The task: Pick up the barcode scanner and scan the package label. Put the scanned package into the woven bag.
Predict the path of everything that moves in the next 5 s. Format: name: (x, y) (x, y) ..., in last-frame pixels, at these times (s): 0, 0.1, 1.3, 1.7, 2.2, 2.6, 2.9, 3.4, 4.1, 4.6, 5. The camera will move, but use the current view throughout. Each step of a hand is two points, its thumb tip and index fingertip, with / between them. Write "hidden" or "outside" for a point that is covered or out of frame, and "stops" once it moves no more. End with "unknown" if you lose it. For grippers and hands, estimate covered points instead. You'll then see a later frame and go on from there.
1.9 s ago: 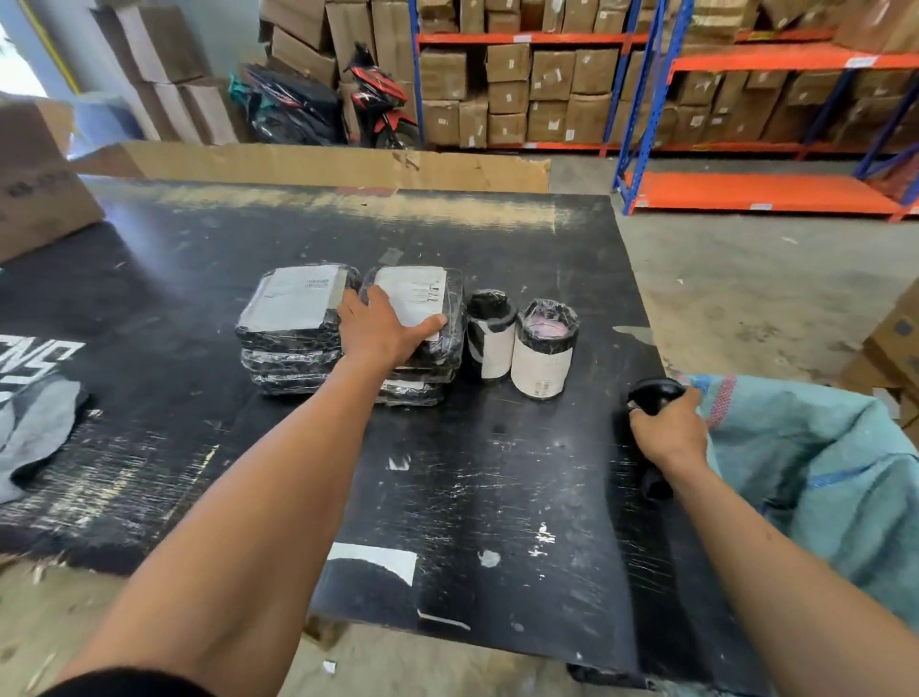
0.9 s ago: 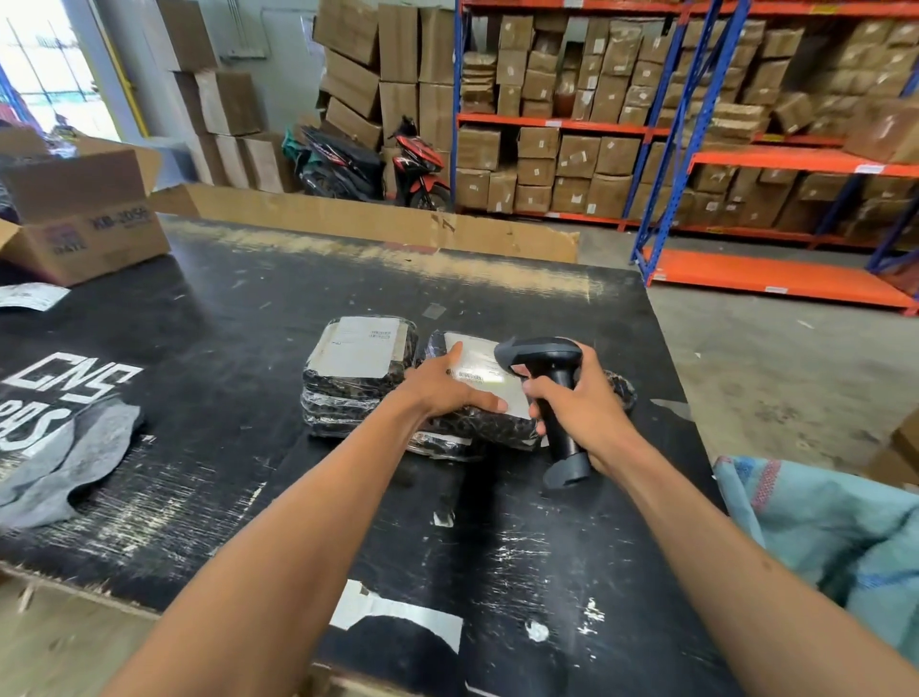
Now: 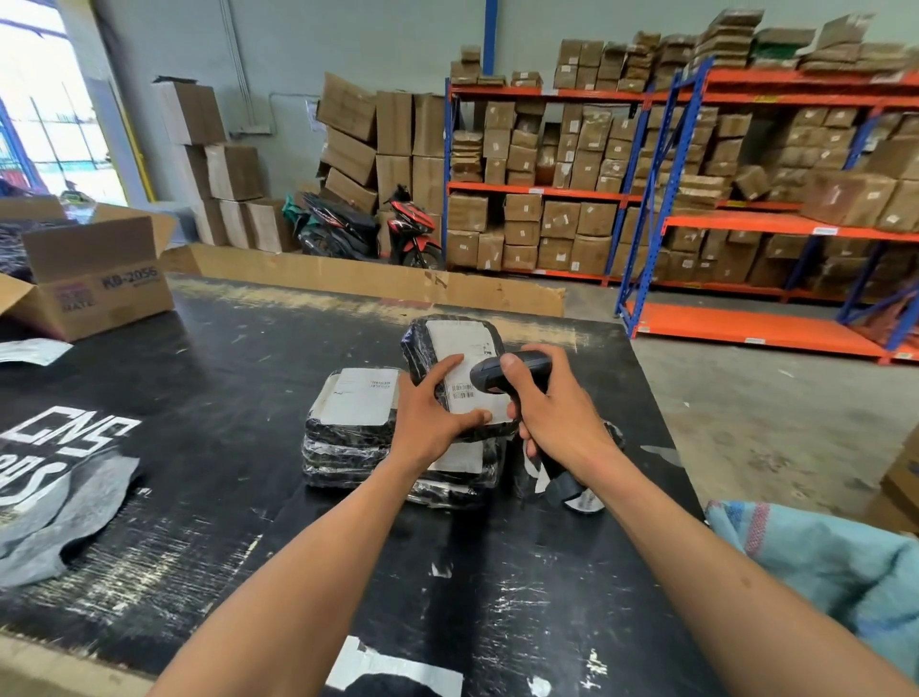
black handheld barcode scanner: (537, 417) (537, 418) (522, 454) (498, 553) (495, 575) stops
flat black-wrapped package with white label: (459, 374) (460, 375) (420, 370) (383, 401) (400, 395) (517, 399) (643, 443) (880, 561) (741, 654) (721, 667) (717, 672)
left hand: (494, 413)/(464, 357) (493, 412)/(463, 357) (454, 402)/(422, 351) (412, 433)/(379, 385) (433, 434)/(402, 379) (525, 451)/(513, 374) (637, 491)/(600, 374) (801, 545)/(748, 502) (752, 551)/(719, 506) (747, 553)/(720, 506) (743, 555)/(717, 507)
right hand: (506, 353)/(520, 347) (506, 354)/(520, 348) (488, 403)/(504, 386) (457, 507)/(478, 494) (469, 506)/(502, 487) (549, 395)/(584, 359) (647, 454)/(685, 412) (879, 564)/(910, 530) (732, 657)/(745, 623) (715, 669)/(729, 628) (699, 664)/(715, 628)

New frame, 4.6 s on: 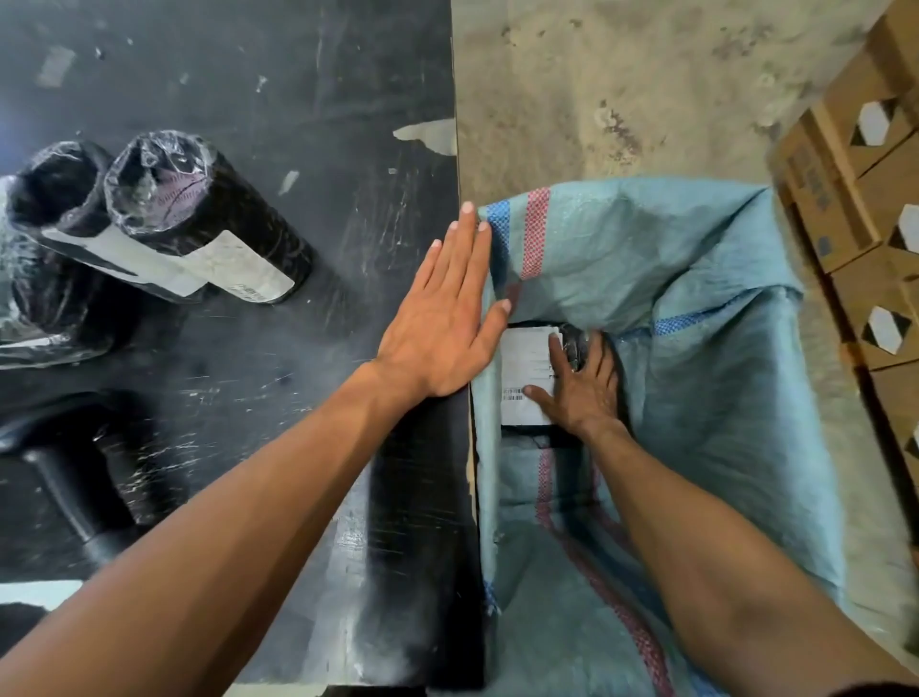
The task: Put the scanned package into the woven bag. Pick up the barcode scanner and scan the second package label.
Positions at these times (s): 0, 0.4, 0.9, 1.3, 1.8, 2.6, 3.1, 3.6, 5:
black handheld barcode scanner: (69, 474) (69, 474) (69, 474) (69, 474) (69, 474) (69, 474) (53, 462) outside outside
flat black-wrapped package with white label: (32, 280) (32, 280) (32, 280) (32, 280) (32, 280) (32, 280) (19, 278) (6, 322) outside
left hand: (502, 297)/(478, 224) (500, 298)/(476, 226) (502, 301)/(479, 225) (507, 311)/(466, 238) (348, 220)/(304, 131) outside outside outside outside
right hand: (525, 384)/(555, 334) (516, 378)/(543, 335) (527, 368)/(549, 331) (544, 353)/(580, 320) (453, 267)/(523, 200) outside/(58, 348) (14, 457)/outside outside outside

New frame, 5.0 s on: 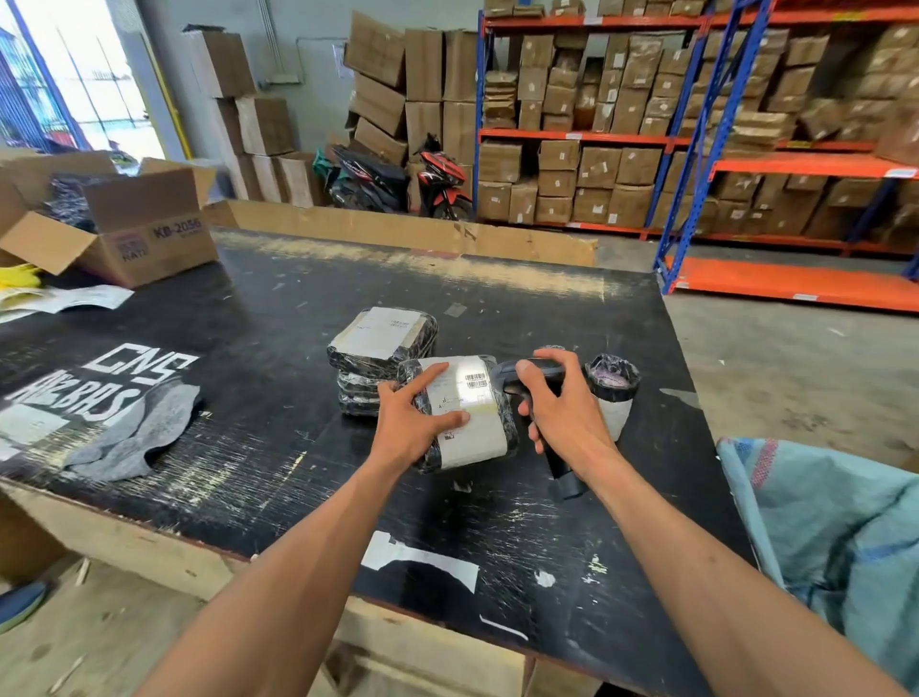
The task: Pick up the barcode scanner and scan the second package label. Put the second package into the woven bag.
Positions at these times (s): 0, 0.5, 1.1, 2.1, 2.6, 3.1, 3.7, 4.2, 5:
black handheld barcode scanner: (547, 420) (551, 418) (538, 438) (503, 490) stops
flat black-wrapped package with white label: (459, 411) (465, 409) (436, 356) (459, 332) (602, 372) (874, 496) (786, 662) (756, 685) (750, 681)
left hand: (473, 416)/(449, 364) (478, 415)/(457, 363) (450, 361)/(425, 314) (473, 343)/(453, 295) (598, 341)/(609, 320) (772, 449)/(745, 424) (760, 499)/(735, 457) stops
right hand: (519, 360)/(531, 353) (525, 359)/(536, 350) (511, 389)/(523, 377) (534, 362)/(550, 349) (620, 390)/(660, 342) (882, 513)/outside (771, 663)/(771, 631) (732, 696)/(748, 650) outside/(710, 653)

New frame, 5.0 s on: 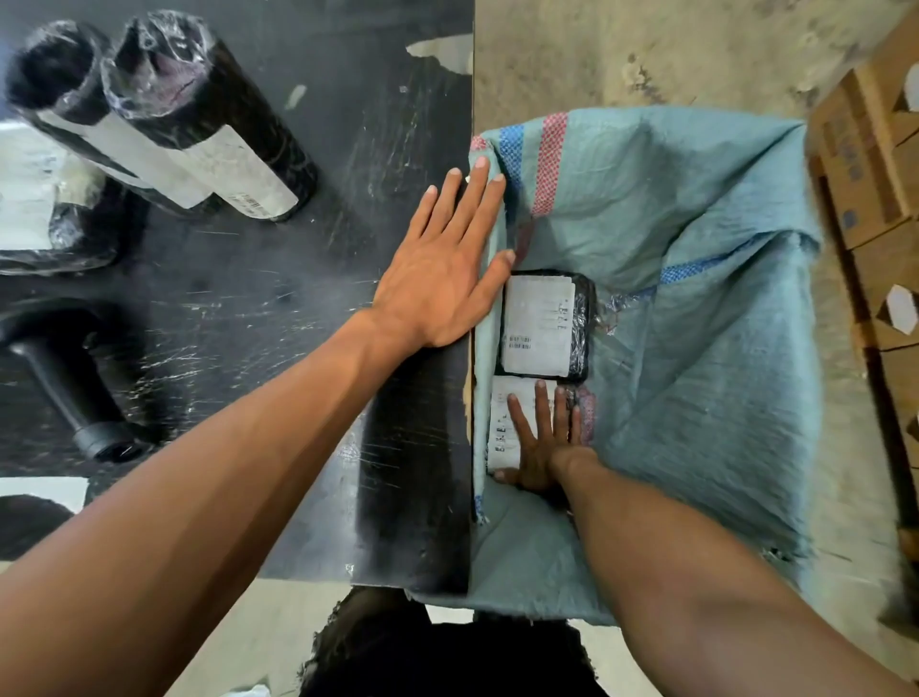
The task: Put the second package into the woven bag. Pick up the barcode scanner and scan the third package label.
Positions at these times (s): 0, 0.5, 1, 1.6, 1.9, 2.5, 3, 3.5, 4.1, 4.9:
black handheld barcode scanner: (69, 377) (69, 377) (69, 377) (69, 377) (69, 377) (74, 369) (41, 335) (45, 346) outside outside
flat black-wrapped package with white label: (46, 194) (46, 194) (46, 194) (46, 194) (46, 194) (46, 194) (72, 230) (91, 257) (86, 329) outside
left hand: (504, 251)/(489, 180) (506, 250)/(490, 174) (482, 251)/(462, 233) outside outside (6, 242)/(12, 214) (84, 320)/(68, 207) (38, 284)/(35, 153) (6, 332)/outside outside
right hand: (495, 474)/(516, 395) (529, 400)/(552, 350) (570, 316)/(608, 293) (167, 108)/(256, 59) outside (18, 370)/(30, 316) outside/(11, 286) (0, 323)/(15, 281) outside outside

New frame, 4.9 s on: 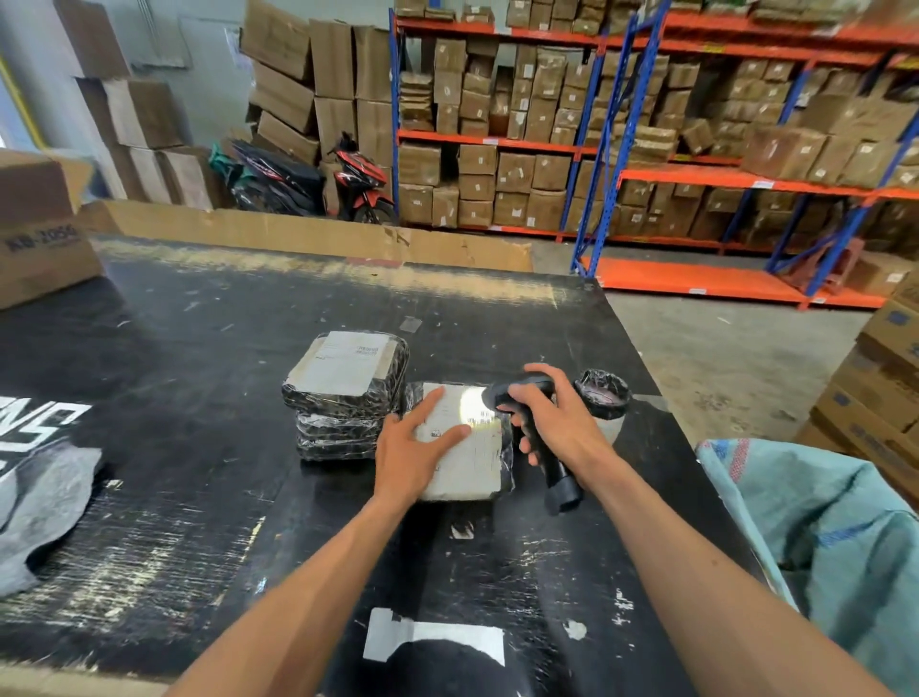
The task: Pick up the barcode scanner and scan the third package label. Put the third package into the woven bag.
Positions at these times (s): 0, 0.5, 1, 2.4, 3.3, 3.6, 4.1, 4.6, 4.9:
black handheld barcode scanner: (541, 435) (545, 442) (552, 450) (534, 536) stops
flat black-wrapped package with white label: (459, 441) (466, 432) (461, 434) (426, 411) (616, 418) (788, 460) (799, 561) (719, 562) (708, 567)
left hand: (476, 424)/(444, 386) (481, 418)/(453, 380) (479, 424)/(448, 382) (440, 405)/(411, 366) (616, 397)/(601, 366) (767, 427)/(722, 387) (758, 502)/(728, 461) (749, 503)/(718, 464) (747, 503)/(718, 464)
right hand: (511, 386)/(519, 370) (516, 382)/(530, 377) (523, 387)/(536, 381) (499, 477)/(523, 467) (627, 423)/(661, 367) (797, 467)/(819, 422) (805, 559)/(813, 522) (719, 558)/(727, 530) (707, 562)/(709, 533)

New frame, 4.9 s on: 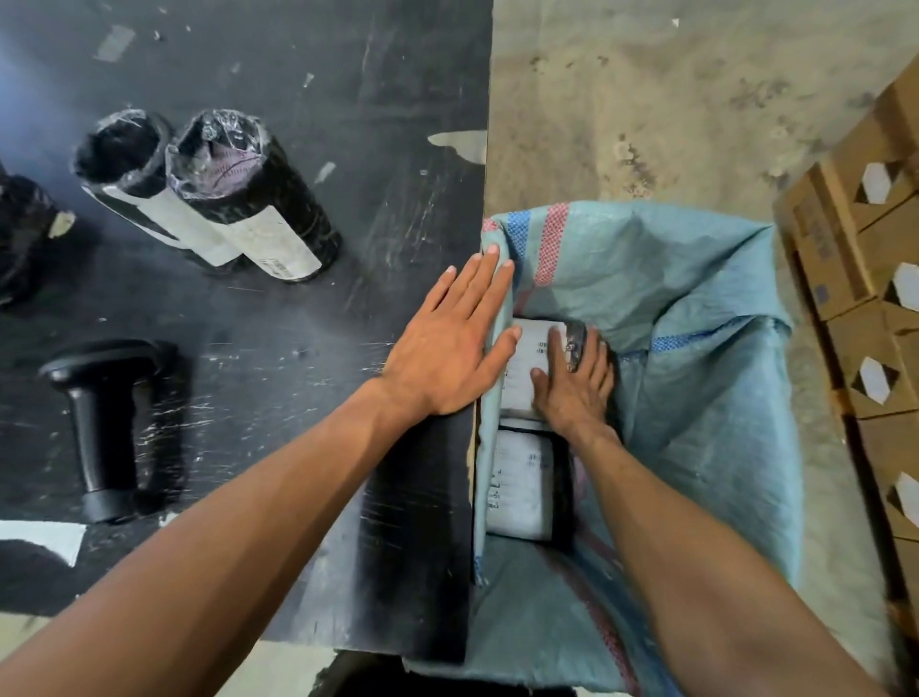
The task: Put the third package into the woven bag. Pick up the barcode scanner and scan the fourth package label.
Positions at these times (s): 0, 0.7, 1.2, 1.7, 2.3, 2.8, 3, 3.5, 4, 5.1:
black handheld barcode scanner: (105, 424) (105, 424) (105, 424) (105, 424) (105, 424) (105, 424) (108, 433) outside outside outside
left hand: (513, 327)/(500, 262) (512, 328)/(499, 263) (514, 327)/(487, 270) (434, 318)/(414, 273) outside outside outside outside outside outside
right hand: (534, 366)/(556, 329) (509, 369)/(525, 331) (549, 381)/(580, 339) (521, 349)/(582, 319) (1, 195)/(112, 175) (26, 364)/(113, 304) (54, 376)/(147, 326) outside outside outside

